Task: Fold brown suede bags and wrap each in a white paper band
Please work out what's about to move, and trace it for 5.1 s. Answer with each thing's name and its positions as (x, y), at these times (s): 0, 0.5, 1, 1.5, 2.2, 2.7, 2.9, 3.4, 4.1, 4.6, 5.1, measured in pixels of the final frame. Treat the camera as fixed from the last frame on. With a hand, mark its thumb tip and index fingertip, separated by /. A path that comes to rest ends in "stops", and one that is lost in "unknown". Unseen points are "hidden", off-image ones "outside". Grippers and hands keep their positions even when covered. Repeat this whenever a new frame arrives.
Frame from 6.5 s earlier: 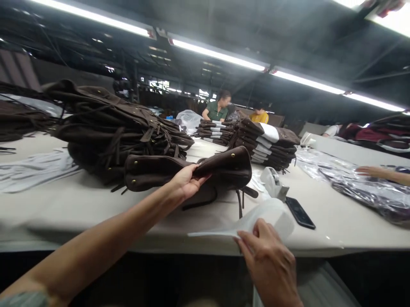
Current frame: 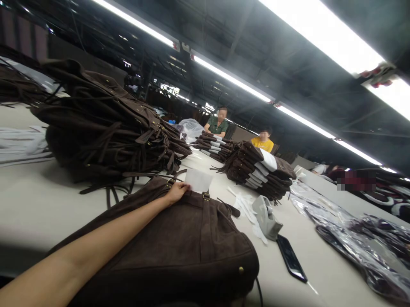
brown suede bag: (176, 243) (173, 260) (182, 233) (178, 230) (177, 233) (171, 223) (173, 222) (169, 221) (171, 225) (177, 221) (173, 216)
white paper band: (199, 180) (200, 189) outside outside outside outside stops
left hand: (192, 185)/(191, 189) (193, 193)/(189, 195) (181, 211)/(181, 216) (173, 223)/(187, 221) (174, 225)/(186, 222) (164, 257)/(175, 234) (156, 238)/(169, 226) (147, 233)/(163, 218) (114, 281)/(149, 255) (121, 223)/(143, 223) (127, 227)/(154, 220)

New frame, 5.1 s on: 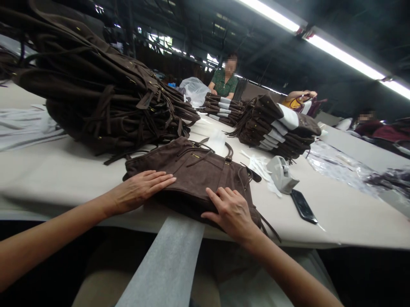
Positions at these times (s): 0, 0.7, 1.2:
brown suede bag: (192, 177) (200, 182) (197, 185)
left hand: (153, 188)/(175, 181) (135, 181)/(152, 177) (127, 195)/(155, 191)
right hand: (204, 215)/(208, 190) (240, 215)/(217, 203) (251, 224)/(235, 203)

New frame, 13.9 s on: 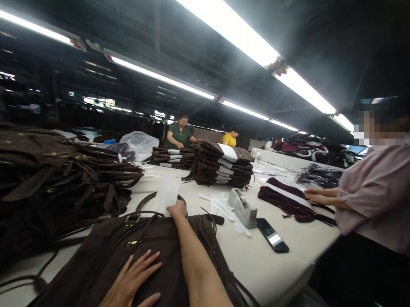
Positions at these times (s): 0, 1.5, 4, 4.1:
brown suede bag: (144, 256) outside stops
white paper band: (167, 194) (158, 271) outside outside
left hand: (154, 296)/(164, 265) (147, 281)/(151, 254) unknown
right hand: (167, 210)/(170, 205) (169, 276)/(163, 267) (144, 282)/(154, 294) (146, 279)/(155, 292)

